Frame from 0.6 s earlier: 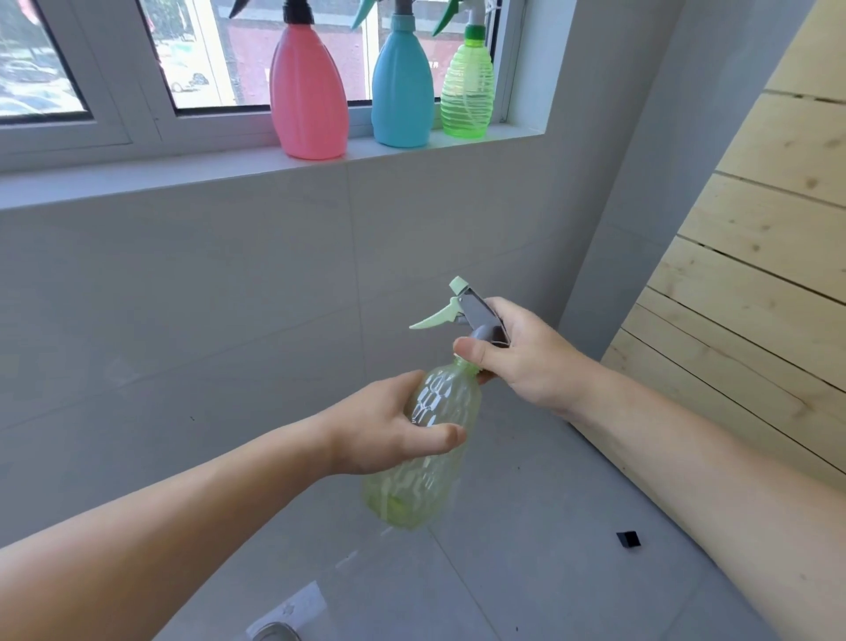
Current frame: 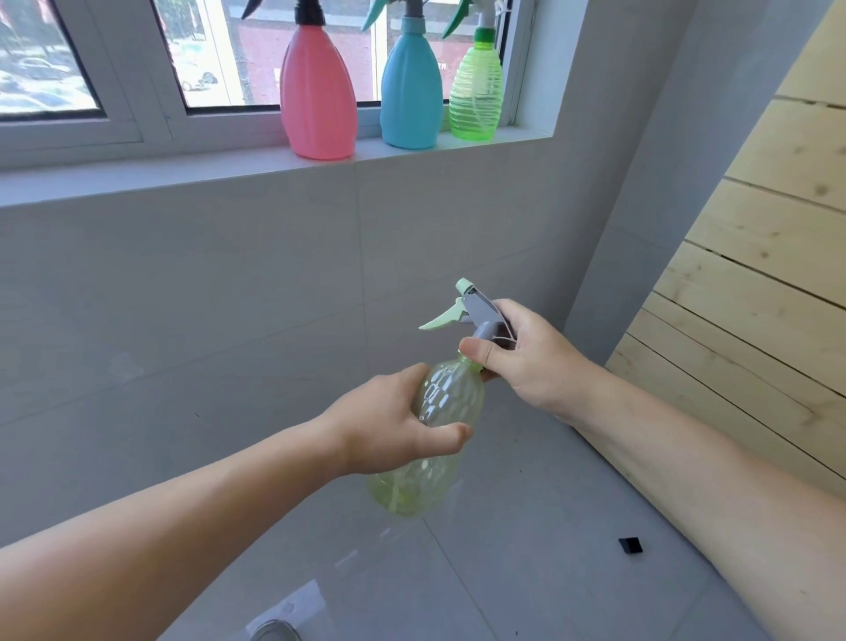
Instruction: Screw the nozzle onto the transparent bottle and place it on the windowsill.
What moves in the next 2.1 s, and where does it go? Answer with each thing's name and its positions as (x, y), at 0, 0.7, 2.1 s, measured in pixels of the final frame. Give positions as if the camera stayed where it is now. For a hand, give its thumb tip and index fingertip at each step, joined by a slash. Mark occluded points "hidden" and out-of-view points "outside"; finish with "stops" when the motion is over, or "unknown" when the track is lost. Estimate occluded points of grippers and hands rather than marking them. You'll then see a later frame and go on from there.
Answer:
transparent yellow-green spray bottle with nozzle: (440, 415) (442, 375) (201, 65)
left hand: (469, 428)/(437, 408) (467, 397)/(418, 380) (214, 73)/(174, 48)
right hand: (460, 340)/(458, 322) (467, 309)/(468, 315) (221, 133)/(241, 77)

